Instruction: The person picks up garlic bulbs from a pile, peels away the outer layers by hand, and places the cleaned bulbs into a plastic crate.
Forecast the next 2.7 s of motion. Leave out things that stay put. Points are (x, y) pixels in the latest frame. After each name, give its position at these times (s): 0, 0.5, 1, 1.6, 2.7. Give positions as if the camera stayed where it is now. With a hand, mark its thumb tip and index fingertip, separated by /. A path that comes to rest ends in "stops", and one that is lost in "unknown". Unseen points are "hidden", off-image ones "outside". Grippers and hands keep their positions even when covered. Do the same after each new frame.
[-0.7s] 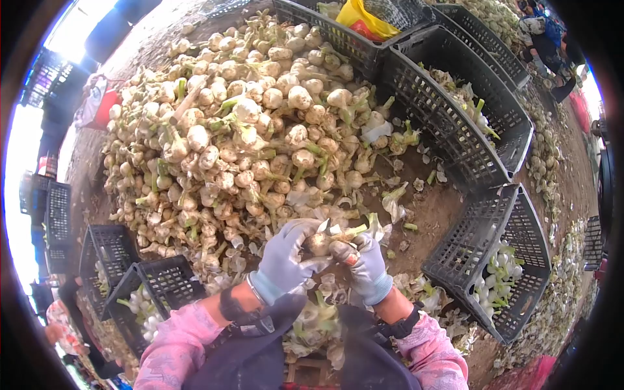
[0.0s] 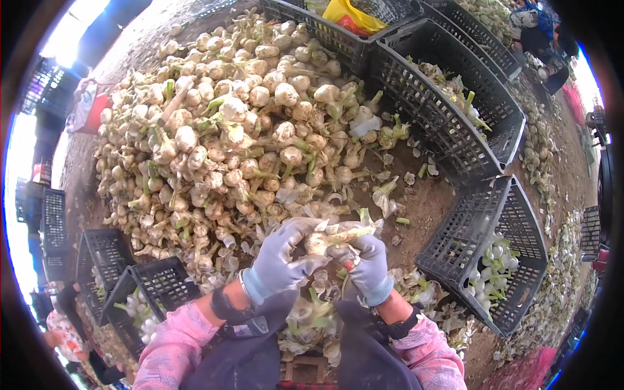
garlic bulb with stalk: (320, 243) (316, 239) (313, 250) (338, 246) (361, 251)
small red-handled knife: (348, 264) (340, 269) (384, 210) (350, 278) hidden
left hand: (325, 260)/(320, 225) (322, 255)/(310, 217) (300, 264)/(315, 230) (327, 259)/(323, 231) (267, 217)/(274, 213)
right hand: (331, 250)/(330, 240) (336, 250)/(340, 236) (364, 228)/(361, 216) (335, 263)/(347, 233) (397, 250)/(365, 229)

